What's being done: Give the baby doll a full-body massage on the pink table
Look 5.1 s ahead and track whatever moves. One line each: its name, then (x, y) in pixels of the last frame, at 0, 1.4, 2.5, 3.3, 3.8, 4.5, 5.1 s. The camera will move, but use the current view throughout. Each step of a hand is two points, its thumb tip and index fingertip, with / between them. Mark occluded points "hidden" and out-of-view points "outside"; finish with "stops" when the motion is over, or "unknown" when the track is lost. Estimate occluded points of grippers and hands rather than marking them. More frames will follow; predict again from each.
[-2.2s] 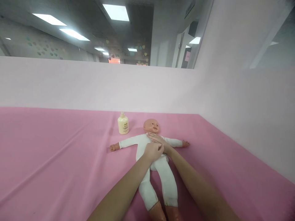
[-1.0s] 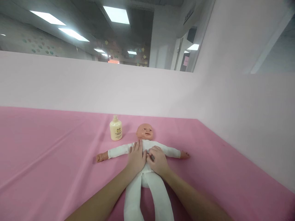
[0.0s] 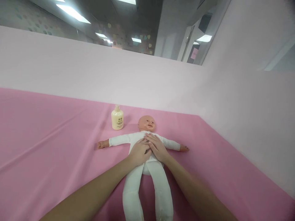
left hand: (151, 148)/(155, 149) (147, 142)/(150, 136) (151, 154)/(157, 155) (145, 141)/(147, 134) (145, 141)/(149, 137) (145, 141)/(149, 137) (149, 153)/(155, 154)
right hand: (149, 142)/(144, 137) (150, 143)/(151, 152) (149, 144)/(142, 139) (151, 143)/(149, 146) (145, 155)/(140, 154) (148, 144)/(147, 146) (148, 146)/(142, 139)

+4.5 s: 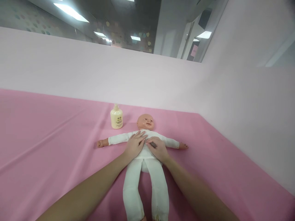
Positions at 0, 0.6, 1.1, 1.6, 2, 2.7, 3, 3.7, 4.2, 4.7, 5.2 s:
left hand: (144, 139)/(148, 136) (149, 151)/(154, 152) (145, 140)/(150, 141) (137, 133)/(140, 133) (137, 134)/(135, 131) (132, 135)/(131, 134) stops
right hand: (147, 143)/(146, 144) (147, 144)/(141, 138) (152, 138)/(148, 134) (157, 136)/(155, 133) (160, 136)/(159, 136) (159, 136)/(156, 133) (152, 140)/(150, 132) (138, 163)/(131, 154) outside/(109, 205) (133, 161)/(130, 154) (126, 173)/(122, 169)

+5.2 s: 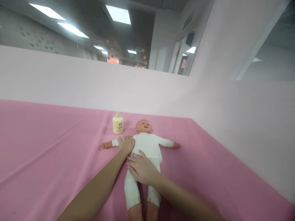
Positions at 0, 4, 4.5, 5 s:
left hand: (133, 139)/(132, 138) (130, 139)/(129, 132) (116, 135)/(118, 132) (127, 134)/(126, 128)
right hand: (129, 167)/(125, 165) (161, 138)/(165, 131) (175, 137)/(176, 134) unknown

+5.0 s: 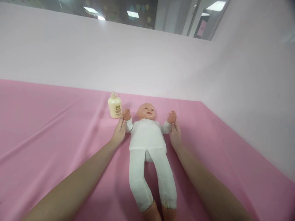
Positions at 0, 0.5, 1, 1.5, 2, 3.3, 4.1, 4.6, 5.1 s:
left hand: (125, 120)/(125, 112) (136, 128)/(139, 121) (115, 119)/(111, 115) (129, 124)/(124, 112) (132, 129)/(139, 121) (129, 123)/(121, 111) (133, 127)/(136, 117) (121, 121)/(113, 114) (115, 118)/(112, 112)

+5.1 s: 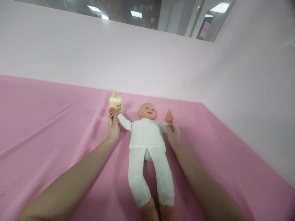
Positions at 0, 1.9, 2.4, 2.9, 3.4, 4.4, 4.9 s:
left hand: (116, 116)/(113, 111) (118, 117)/(115, 110) (136, 126)/(141, 121) (129, 121)/(128, 113) (124, 118)/(116, 113) (135, 127)/(140, 119) (132, 122)/(130, 114)

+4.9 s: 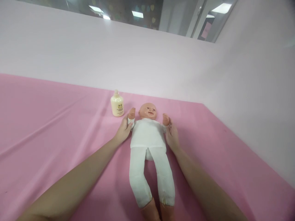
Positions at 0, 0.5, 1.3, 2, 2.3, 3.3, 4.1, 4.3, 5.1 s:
left hand: (133, 122)/(131, 114) (132, 122)/(124, 117) (130, 129)/(139, 119) (129, 124)/(126, 116) (122, 117)/(120, 114) (137, 126)/(141, 119) (130, 120)/(131, 114) (123, 117)/(121, 112) (133, 124)/(136, 115)

